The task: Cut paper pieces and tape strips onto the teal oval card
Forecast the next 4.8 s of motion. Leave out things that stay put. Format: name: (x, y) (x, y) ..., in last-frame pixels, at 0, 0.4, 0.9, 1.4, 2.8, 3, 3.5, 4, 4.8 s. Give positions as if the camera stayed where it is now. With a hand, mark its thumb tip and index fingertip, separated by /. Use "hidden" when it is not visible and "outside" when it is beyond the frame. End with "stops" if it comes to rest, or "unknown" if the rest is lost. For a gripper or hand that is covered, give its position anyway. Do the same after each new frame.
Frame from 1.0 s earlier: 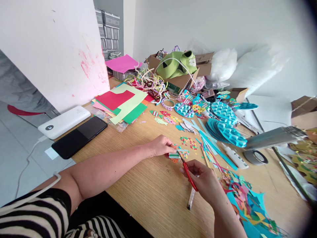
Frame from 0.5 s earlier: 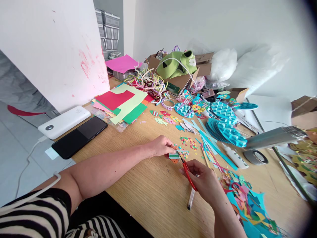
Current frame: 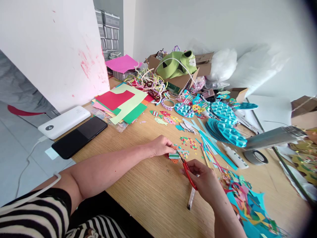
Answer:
red-handled scissors: (188, 172) (188, 171) (182, 175) (168, 181) stops
orange paper fish with teal stripes: (173, 155) (173, 155) (171, 145) (174, 145) (180, 157) (180, 157) (179, 157) (179, 157) (186, 156)
left hand: (178, 153)/(178, 156) (178, 153)/(178, 155) (178, 141)/(175, 143) (180, 142)/(175, 143) (186, 160)/(182, 160) (186, 161)/(181, 161) (185, 158)/(180, 158) (185, 159)/(181, 160) (188, 151)/(186, 149)
right hand: (181, 168)/(184, 171) (181, 168)/(185, 170) (179, 174)/(178, 172) (173, 178)/(171, 181) (185, 160)/(185, 165) (184, 161)/(184, 166) (183, 161)/(182, 166) (185, 161)/(183, 166) (191, 161)/(190, 164)

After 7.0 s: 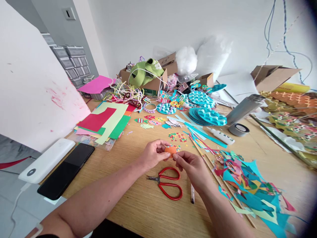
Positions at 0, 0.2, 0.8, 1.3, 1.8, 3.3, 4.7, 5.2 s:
orange paper fish with teal stripes: (171, 150) (171, 151) (167, 147) (164, 146) (163, 143) (160, 139) stops
white glue bottle: (221, 137) (221, 137) (221, 137) (221, 137) (215, 132) (184, 154) (182, 156) (182, 157)
left hand: (173, 155)/(172, 146) (174, 158)/(173, 148) (171, 154)/(168, 145) (169, 150)/(165, 147) (167, 148)/(163, 144) (164, 143)/(162, 139) stops
right hand: (173, 154)/(173, 160) (173, 155)/(174, 161) (178, 150)/(176, 155) (190, 146)/(188, 148) (216, 133)/(215, 132) (179, 157)/(180, 149) (178, 158)/(178, 150) (178, 159)/(178, 150)

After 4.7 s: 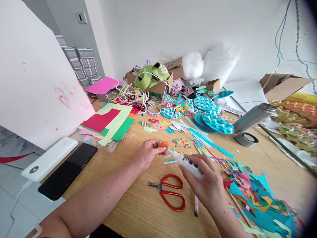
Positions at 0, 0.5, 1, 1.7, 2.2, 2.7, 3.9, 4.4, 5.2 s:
orange paper fish with teal stripes: (163, 145) (163, 145) (164, 145) (163, 146) (162, 145) (164, 147) (167, 152) (167, 152) (170, 154)
white glue bottle: (188, 165) (188, 165) (187, 165) (186, 166) (189, 165) (228, 154) (217, 155) stops
left hand: (168, 149)/(166, 146) (168, 149)/(166, 146) (168, 149)/(166, 146) (169, 150)/(167, 146) (168, 149)/(166, 146) (170, 152)/(167, 148) (172, 157)/(170, 150) (172, 157)/(170, 149) (176, 160)/(173, 153)
right hand: (183, 166)/(183, 157) (183, 167)/(183, 158) (182, 167)/(182, 158) (182, 167)/(182, 159) (186, 166)/(186, 158) (222, 147)/(223, 147) (170, 157)/(171, 158) (174, 155)/(171, 158) (172, 156)/(173, 157)

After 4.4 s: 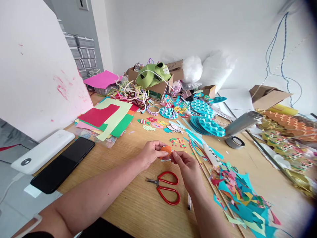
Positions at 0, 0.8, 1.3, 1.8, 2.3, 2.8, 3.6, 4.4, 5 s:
orange paper fish with teal stripes: (166, 150) (169, 152) (169, 151) (169, 151) (170, 152) (170, 153) stops
left hand: (171, 154)/(169, 148) (175, 158)/(171, 151) (175, 158)/(170, 151) (175, 157)/(170, 151) (175, 158)/(171, 152) (176, 159)/(171, 156) (166, 152)/(170, 154) (172, 157)/(172, 147) (174, 160)/(172, 155)
right hand: (172, 153)/(170, 156) (171, 153)/(171, 155) (169, 155)/(170, 157) (177, 151)/(171, 158) (174, 152)/(172, 160) (174, 153)/(173, 160) (175, 152)/(176, 149) stops

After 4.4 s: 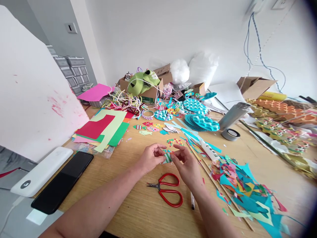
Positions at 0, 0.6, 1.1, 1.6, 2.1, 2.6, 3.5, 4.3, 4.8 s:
red-handled scissors: (166, 188) (166, 188) (166, 188) (166, 188) (167, 188) (169, 160) (168, 163) stops
orange paper fish with teal stripes: (167, 157) (167, 156) (164, 155) (160, 151) (157, 147) (154, 146) stops
left hand: (169, 159)/(168, 149) (171, 161)/(169, 156) (167, 155)/(165, 153) (163, 151)/(159, 148) (159, 149)/(157, 144) (157, 144)/(153, 143) (156, 144)/(153, 141) (158, 147)/(154, 142) (158, 147)/(154, 143)
right hand: (171, 154)/(173, 147) (169, 155)/(172, 148) (194, 148)/(192, 149) (188, 175)/(192, 180) (173, 187)/(169, 191) (165, 157)/(167, 157) (166, 160)/(168, 162) stops

